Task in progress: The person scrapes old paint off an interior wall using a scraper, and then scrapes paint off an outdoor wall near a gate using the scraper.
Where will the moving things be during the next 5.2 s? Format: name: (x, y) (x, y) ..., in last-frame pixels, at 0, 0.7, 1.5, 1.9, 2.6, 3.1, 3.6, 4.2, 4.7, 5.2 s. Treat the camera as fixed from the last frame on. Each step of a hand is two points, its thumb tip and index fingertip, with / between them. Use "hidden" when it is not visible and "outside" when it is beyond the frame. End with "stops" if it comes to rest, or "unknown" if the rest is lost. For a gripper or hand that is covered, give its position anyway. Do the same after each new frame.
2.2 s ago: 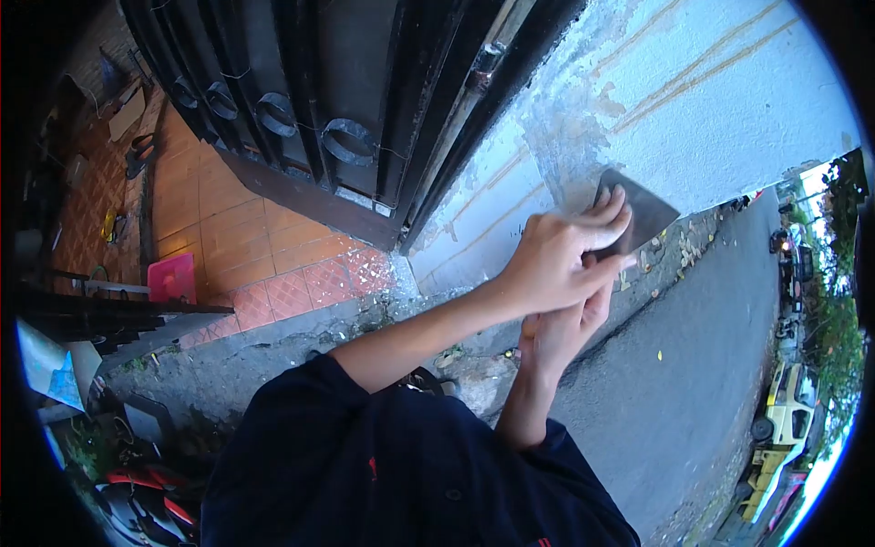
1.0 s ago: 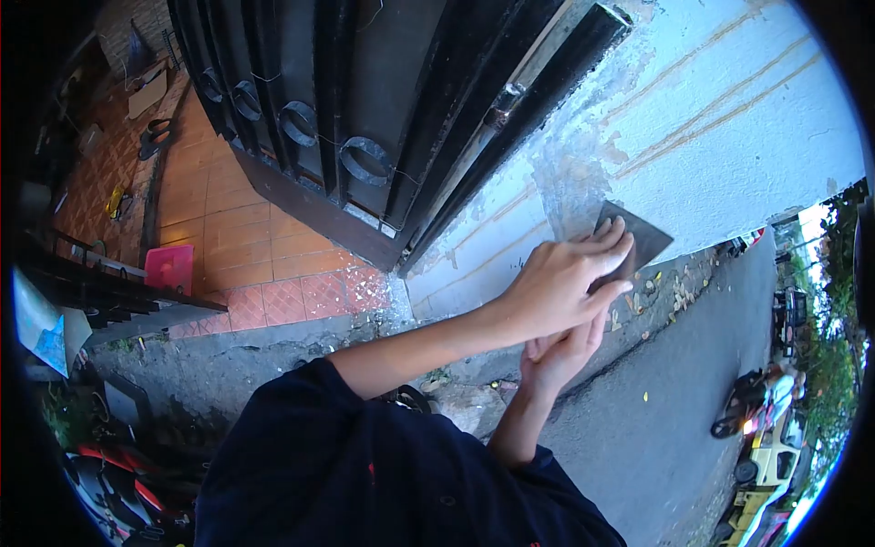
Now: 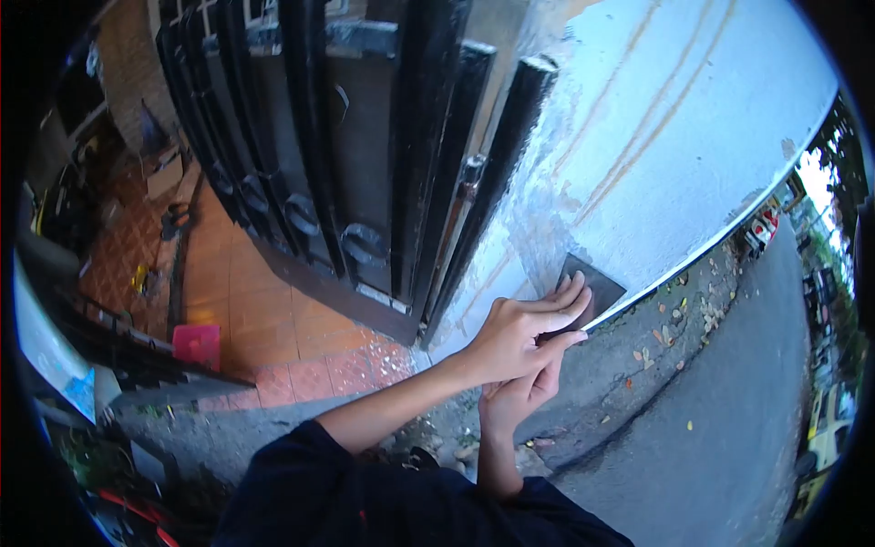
metal paint scraper with wooden handle: (577, 304) (581, 288) (575, 275) (577, 260) (574, 252) (571, 267) (575, 256) (576, 250) (569, 270) (577, 249)
left hand: (578, 332)/(590, 289) (581, 319)/(594, 276) (574, 301)/(590, 259) (577, 276)/(589, 234) (570, 279)/(586, 235) (567, 290)/(588, 250) (568, 290)/(593, 249) (570, 279)/(592, 241) (567, 286)/(582, 248) (589, 268)/(579, 235)
right hand: (549, 341)/(550, 321) (555, 327)/(538, 318) (545, 314)/(553, 285) (550, 292)/(557, 262) (545, 284)/(544, 262) (546, 295)/(537, 275) (531, 291)/(531, 265) (535, 290)/(531, 262) (546, 302)/(554, 271) (565, 298)/(564, 263)

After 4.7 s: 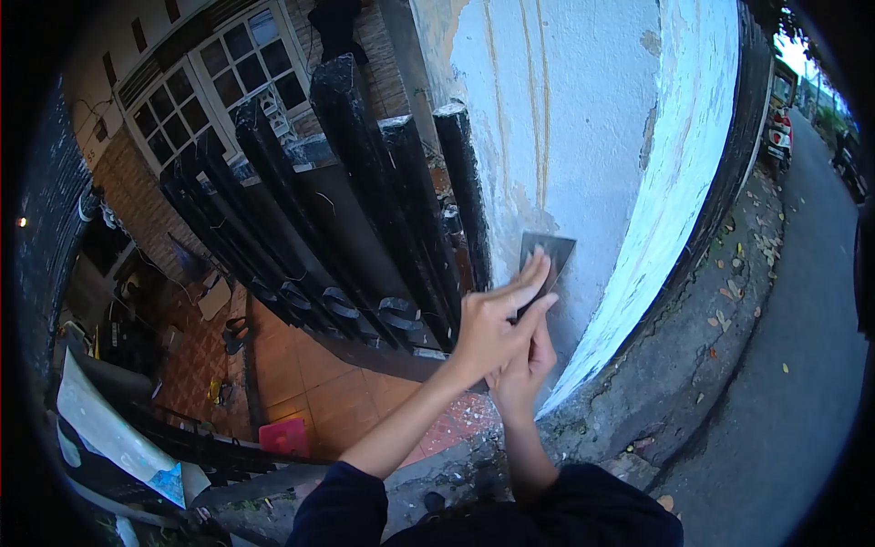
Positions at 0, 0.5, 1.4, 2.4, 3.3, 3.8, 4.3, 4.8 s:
metal paint scraper with wooden handle: (541, 279) (539, 258) (553, 254) (540, 253) (534, 256) (535, 259) (533, 241) (513, 234)
left hand: (544, 295)/(543, 255) (554, 271)/(537, 244) (567, 243)/(545, 228) (564, 247)/(549, 245) (549, 246)/(534, 235) (547, 250)/(536, 241) (547, 224)/(536, 224) (529, 227)/(522, 234)
right hand: (528, 316)/(531, 285) (543, 307)/(537, 275) (569, 292)/(553, 257) (558, 290)/(541, 254) (548, 292)/(536, 256) (543, 297)/(534, 260) (543, 276)/(532, 242) (522, 272)/(513, 237)

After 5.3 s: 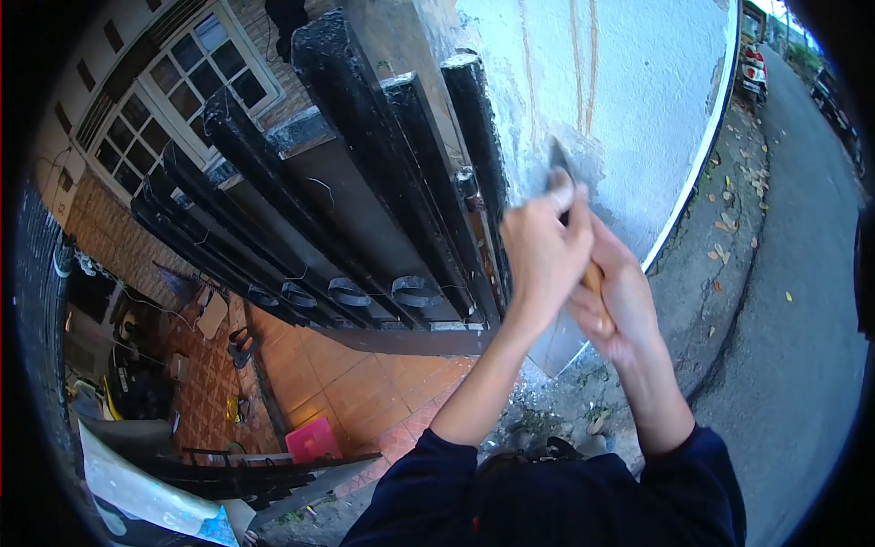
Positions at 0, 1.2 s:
metal paint scraper with wooden handle: (567, 201) (535, 216)
left hand: (575, 182)/(561, 180) (544, 209)/(527, 197)
right hand: (578, 228)/(556, 192) (550, 247)/(537, 216)

